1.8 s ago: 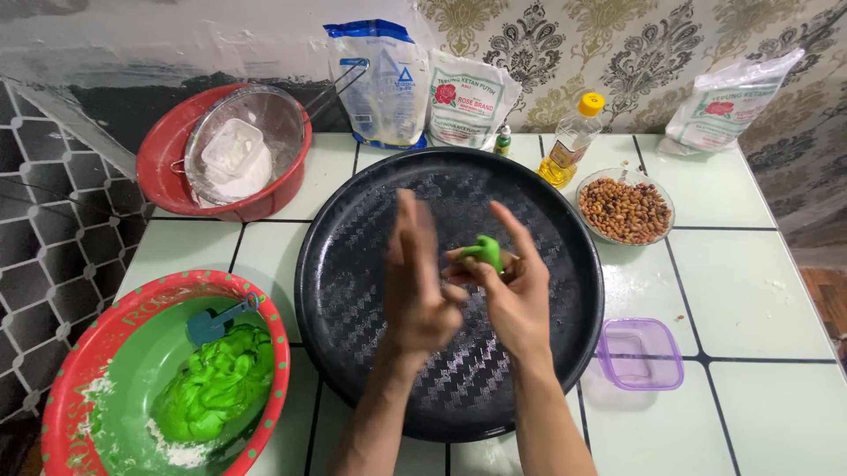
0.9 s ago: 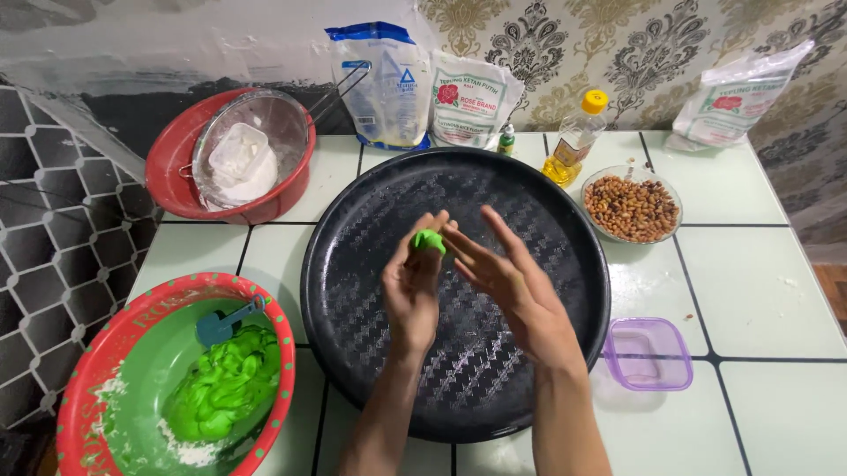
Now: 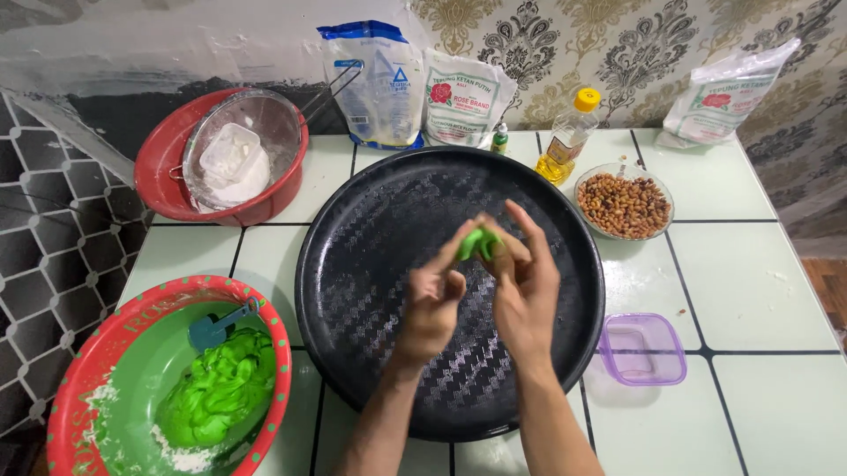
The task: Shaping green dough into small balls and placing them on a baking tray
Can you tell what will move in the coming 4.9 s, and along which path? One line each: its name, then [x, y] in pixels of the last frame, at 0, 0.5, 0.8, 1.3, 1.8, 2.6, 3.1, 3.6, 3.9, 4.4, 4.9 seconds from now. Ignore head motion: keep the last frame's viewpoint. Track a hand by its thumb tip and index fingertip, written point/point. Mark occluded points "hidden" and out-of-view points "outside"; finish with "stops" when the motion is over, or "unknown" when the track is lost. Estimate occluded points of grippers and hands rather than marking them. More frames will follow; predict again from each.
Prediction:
small piece of green dough: [478, 243] [435, 243] [394, 237] [441, 235] [427, 250] [460, 256] [442, 265] [483, 261] [509, 259] [488, 260] [459, 257]
left hand: [461, 269]/[473, 226] [458, 262]/[429, 217] [366, 245]/[405, 218] [410, 318]/[417, 210] [402, 291]/[434, 215] [405, 295]/[476, 231] [355, 267]/[426, 204] [485, 338]/[498, 256] [481, 364]/[488, 254] [432, 347]/[473, 264] [421, 297]/[456, 260]
right hand: [484, 251]/[507, 204] [516, 298]/[516, 205] [596, 235]/[538, 193] [536, 290]/[473, 202] [528, 263]/[497, 195] [447, 274]/[454, 229] [433, 300]/[446, 215] [500, 240]/[529, 186] [519, 218]/[535, 173] [476, 243]/[499, 171] [437, 239]/[445, 172]

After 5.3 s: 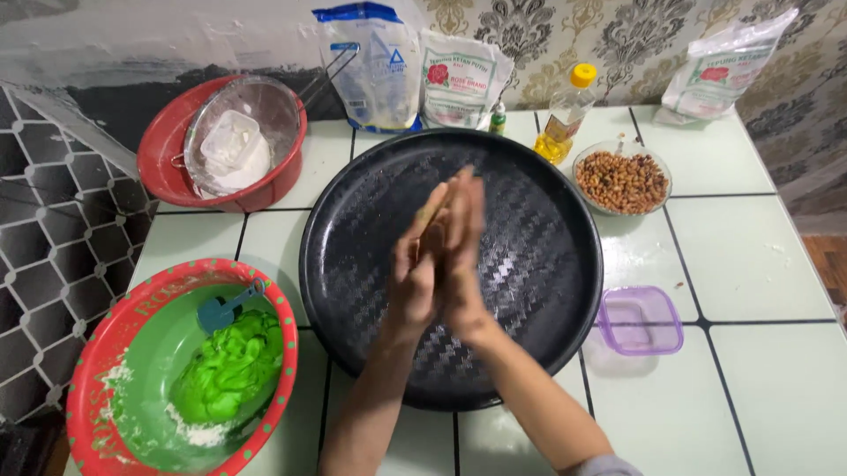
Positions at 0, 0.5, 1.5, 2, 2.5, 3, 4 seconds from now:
small piece of green dough: [436, 233] [413, 232] [489, 257] [428, 268] [533, 207] [406, 202] hidden
left hand: [428, 225]/[432, 182] [388, 217]/[423, 207] [472, 263]/[487, 234] [408, 249]/[434, 265] [460, 290]/[523, 232] [333, 245]/[397, 179] [361, 263]/[406, 191]
right hand: [449, 293]/[467, 193] [452, 241]/[544, 177] [491, 241]/[553, 196] [508, 221]/[546, 194] [519, 223]/[534, 160] [399, 274]/[413, 205] [428, 247]/[409, 201]

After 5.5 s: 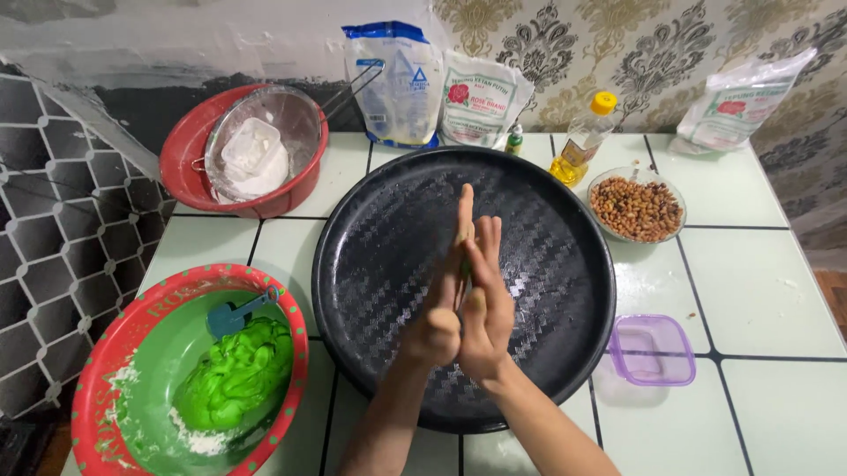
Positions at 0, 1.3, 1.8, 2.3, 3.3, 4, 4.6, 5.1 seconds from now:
small piece of green dough: [464, 268] [455, 285] [453, 261] [500, 224] [423, 288] hidden hidden hidden
left hand: [427, 324]/[466, 205] [481, 319]/[481, 210] [475, 318]/[486, 212] [428, 365]/[478, 236] [374, 292]/[390, 188] [460, 249]/[464, 212] [434, 272]/[464, 255] [460, 260]/[477, 205]
right hand: [472, 281]/[475, 236] [464, 319]/[461, 237] [443, 318]/[449, 209] [442, 340]/[450, 269] [440, 330]/[441, 262] [461, 278]/[470, 241] [464, 324]/[496, 239] [488, 320]/[494, 245]

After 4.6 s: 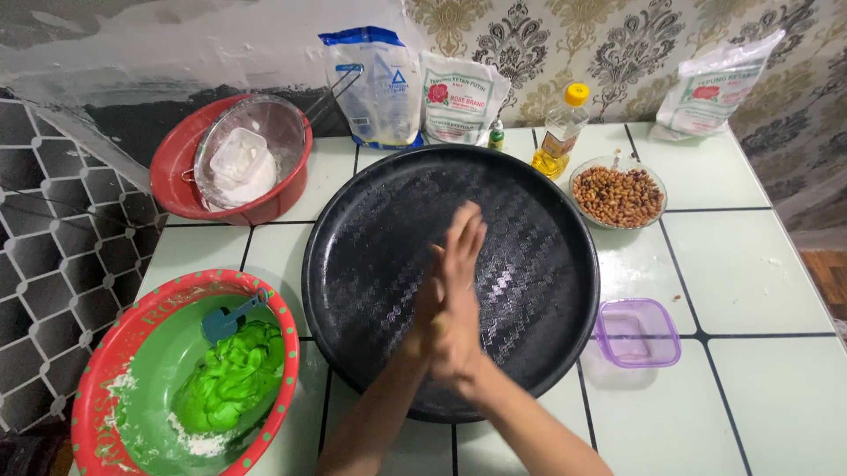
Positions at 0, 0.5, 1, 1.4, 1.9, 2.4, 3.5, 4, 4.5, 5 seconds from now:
small piece of green dough: hidden hidden [411, 273] [488, 247] [406, 258] [454, 235] hidden hidden hidden [476, 265]
left hand: [413, 266]/[443, 248] [427, 250]/[446, 197] [389, 243]/[417, 180] [498, 333]/[486, 276] [392, 214]/[396, 190] [330, 236]/[395, 173] [456, 242]/[481, 202] [444, 294]/[466, 265] [434, 272]/[472, 254] [401, 239]/[417, 219]
right hand: [432, 310]/[461, 227] [455, 305]/[465, 235] [431, 340]/[431, 247] [527, 214]/[502, 156] [460, 244]/[454, 211] [459, 237]/[444, 224] [467, 255]/[472, 185] [464, 260]/[475, 180] [455, 255]/[452, 210] [461, 309]/[464, 257]

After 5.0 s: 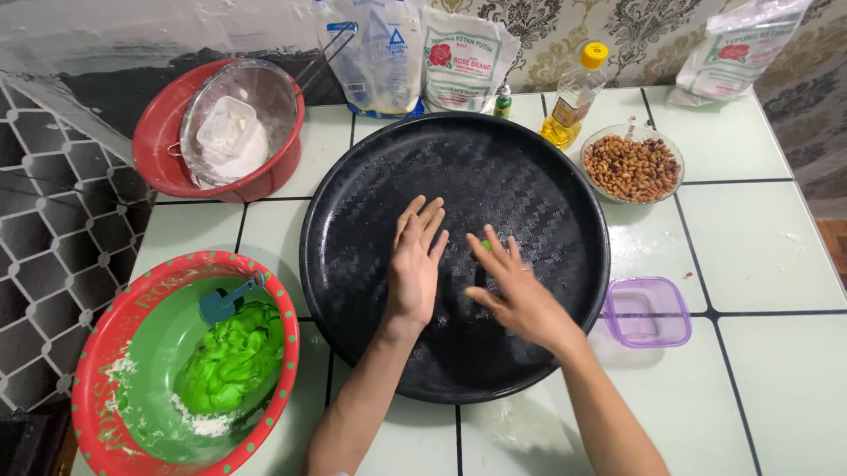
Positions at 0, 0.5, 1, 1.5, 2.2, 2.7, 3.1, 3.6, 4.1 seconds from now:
small piece of green dough: [486, 246] [482, 251] [482, 251] [482, 251] [483, 255] [494, 203] [408, 254] [429, 277] [435, 279]
left hand: [404, 218]/[421, 195] [355, 215]/[405, 187] [391, 209]/[452, 175] [374, 213]/[432, 177] [329, 208]/[369, 179] [336, 205]/[373, 183] [375, 203]/[416, 183] [367, 221]/[439, 180] [373, 219]/[446, 176]
right hand: [469, 291]/[471, 236] [582, 312]/[625, 323] [478, 345]/[477, 293] [430, 336]/[437, 282] [487, 262]/[470, 245] [503, 201]/[493, 187] [416, 272]/[398, 233] [431, 187]/[458, 122] [452, 184]/[454, 136]

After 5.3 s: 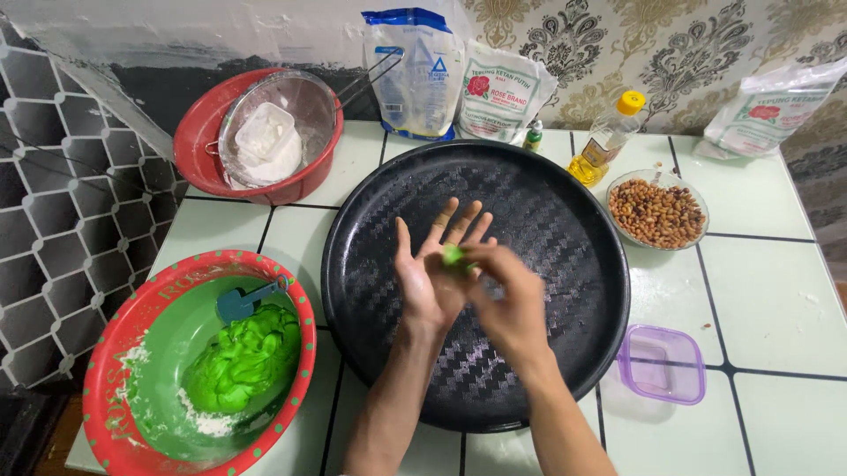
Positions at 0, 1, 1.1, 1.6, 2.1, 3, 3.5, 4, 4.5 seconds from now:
small piece of green dough: [454, 257] [464, 296] [442, 287] [437, 288] [497, 243] [449, 283] [460, 284] [450, 288] [441, 283]
left hand: [390, 221]/[449, 201] [396, 237]/[496, 209] [369, 229]/[456, 186] [362, 221]/[427, 185] [476, 253]/[485, 229] [386, 227]/[474, 198] [380, 223]/[475, 191] [389, 220]/[472, 195] [379, 216]/[456, 190]
right hand: [464, 275]/[462, 253] [517, 240]/[528, 201] [494, 257]/[488, 220] [452, 285]/[451, 265] [522, 242]/[516, 220] [463, 282]/[457, 246] [469, 283]/[461, 257] [456, 270]/[455, 258] [449, 300]/[438, 256]

